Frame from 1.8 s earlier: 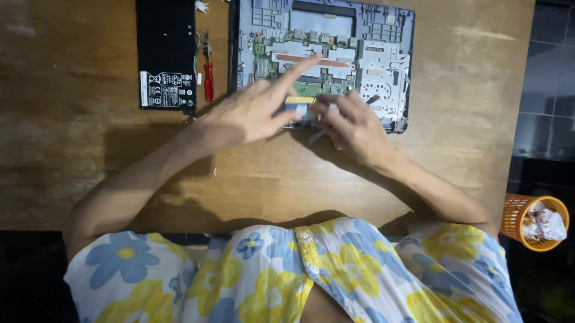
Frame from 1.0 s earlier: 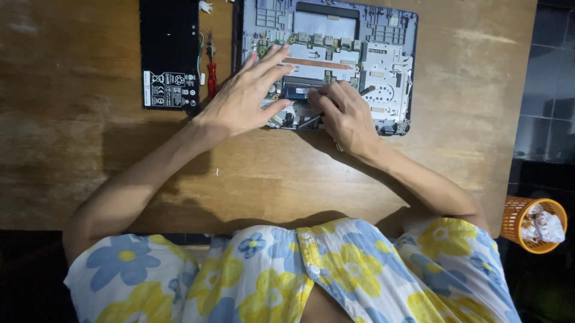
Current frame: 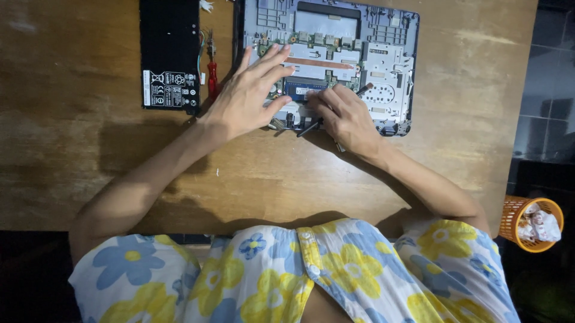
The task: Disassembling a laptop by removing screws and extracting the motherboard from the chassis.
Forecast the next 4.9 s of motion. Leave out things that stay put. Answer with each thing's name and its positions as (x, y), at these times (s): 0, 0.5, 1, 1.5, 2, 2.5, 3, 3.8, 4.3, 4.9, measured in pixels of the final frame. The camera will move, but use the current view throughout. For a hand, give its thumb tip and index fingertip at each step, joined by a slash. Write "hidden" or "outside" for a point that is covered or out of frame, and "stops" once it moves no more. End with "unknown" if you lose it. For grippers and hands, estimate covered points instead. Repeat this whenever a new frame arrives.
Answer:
thin black brush: (335, 110) (351, 109) (360, 107) (379, 74) (370, 76) (366, 77) (379, 71) (395, 58) (393, 58) (370, 47)
left hand: (289, 98)/(293, 68) (288, 100)/(293, 68) (287, 100)/(294, 67) (328, 151)/(323, 103) (325, 147)/(324, 105) (324, 144)/(325, 105) (321, 143)/(325, 106) (325, 145)/(324, 104) stops
right hand: (314, 106)/(309, 101) (325, 112)/(318, 99) (335, 112)/(328, 96) (376, 68)/(357, 78) (361, 72)/(348, 81) (353, 77)/(349, 84) (371, 70)/(364, 80) (393, 52)/(379, 60) (391, 51)/(377, 62) (359, 41)/(347, 50)

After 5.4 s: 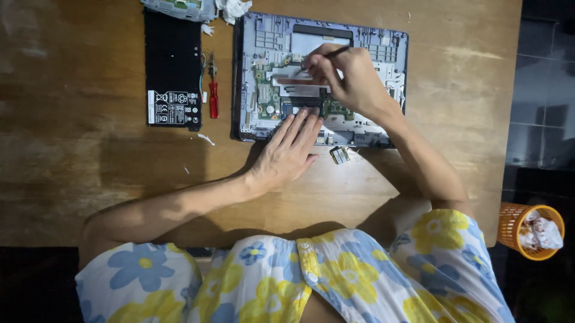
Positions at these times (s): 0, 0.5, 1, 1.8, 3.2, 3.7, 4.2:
thin black brush: (322, 61) (286, 71) (281, 89) (335, 64) (393, 45) (380, 59) (369, 85)
green laptop motherboard: (305, 88) (305, 88) (305, 88) (305, 88) (305, 88) (308, 83) (258, 30)
left hand: (322, 157)/(320, 120) (323, 156)/(318, 116) (321, 154)/(318, 119) (322, 157)/(321, 119) (311, 126)/(315, 90) (303, 118)/(305, 68) (227, 1)/outside
right hand: (313, 58)/(306, 67) (276, 73)/(275, 82) (270, 95)/(287, 107) (327, 62)/(323, 74) (386, 50)/(377, 68) (368, 69)/(366, 75) (354, 88)/(345, 96)

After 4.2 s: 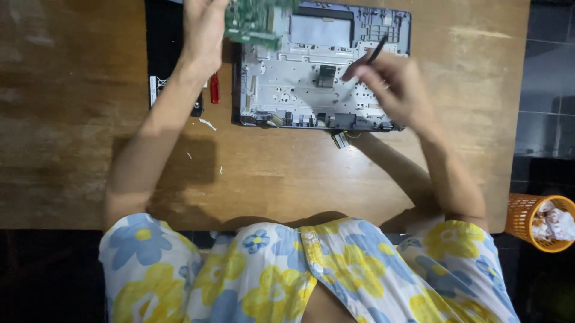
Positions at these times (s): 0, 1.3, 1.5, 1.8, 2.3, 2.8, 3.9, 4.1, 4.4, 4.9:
thin black brush: (368, 62) (268, 79) (268, 72) (267, 56) (274, 46) (277, 66) (278, 99) (282, 100) (288, 104) (288, 92)
green laptop motherboard: (258, 13) (255, 9) outside outside (242, 4) (250, 12) (253, 19) stops
left hand: outside outside outside outside outside outside (224, 3)/outside (220, 2)/outside (217, 3)/outside (220, 2)/(226, 3)
right hand: (353, 66)/(344, 76) (258, 81)/(257, 86) (256, 79)/(257, 87) (259, 57)/(252, 60) (261, 55)/(260, 65) (266, 75)/(267, 81) (264, 107)/(270, 114) (274, 103)/(287, 111) (281, 108)/(286, 121) (279, 104)/(284, 118)

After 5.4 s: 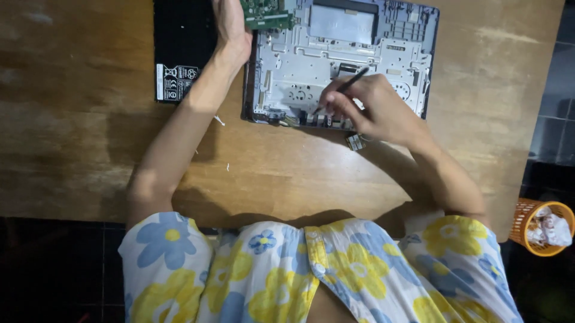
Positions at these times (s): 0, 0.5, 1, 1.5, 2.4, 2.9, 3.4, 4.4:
thin black brush: (340, 91) (339, 114) (351, 107) (364, 107) (357, 116) (374, 106) (347, 67) (326, 10)
green laptop motherboard: (267, 6) (264, 9) (265, 8) (265, 7) (263, 6) (262, 6) (263, 6) outside
right hand: (326, 100)/(324, 110) (328, 122)/(333, 131) (336, 118)/(334, 125) (351, 112)/(344, 120) (349, 118)/(345, 126) (364, 109)/(358, 117) (343, 65)/(334, 70) (314, 11)/(306, 25)

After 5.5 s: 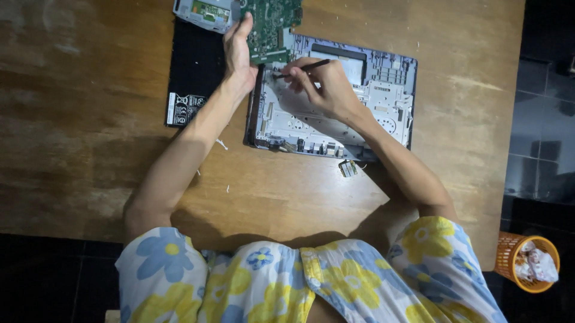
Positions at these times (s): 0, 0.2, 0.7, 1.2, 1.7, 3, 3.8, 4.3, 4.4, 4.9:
thin black brush: (302, 70) (306, 65) (308, 71) (324, 51) (335, 56) (371, 80) (395, 77) (407, 81) (399, 86) (406, 96)
right hand: (293, 68)/(285, 71) (299, 66)/(292, 72) (301, 70)/(296, 76) (316, 53)/(311, 59) (325, 61)/(324, 71) (363, 87)/(361, 97) (392, 74)/(383, 82) (396, 82)/(388, 91) (387, 92)/(382, 98) (395, 100)/(396, 108)

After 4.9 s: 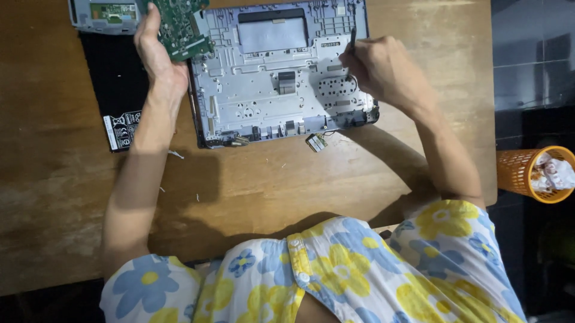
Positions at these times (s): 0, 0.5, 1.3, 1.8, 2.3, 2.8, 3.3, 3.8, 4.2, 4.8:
thin black brush: (351, 52) (370, 65) (408, 32) (391, 40) (387, 70) (363, 91) (349, 121) (341, 124) (329, 128) (310, 127)
right hand: (341, 60)/(345, 68) (358, 69)/(352, 76) (394, 36)/(385, 41) (379, 38)/(376, 55) (380, 71)/(382, 87) (360, 98)/(359, 102) (344, 127)/(338, 127) (331, 130)/(324, 127) (327, 135)/(315, 133) (300, 136)/(298, 137)

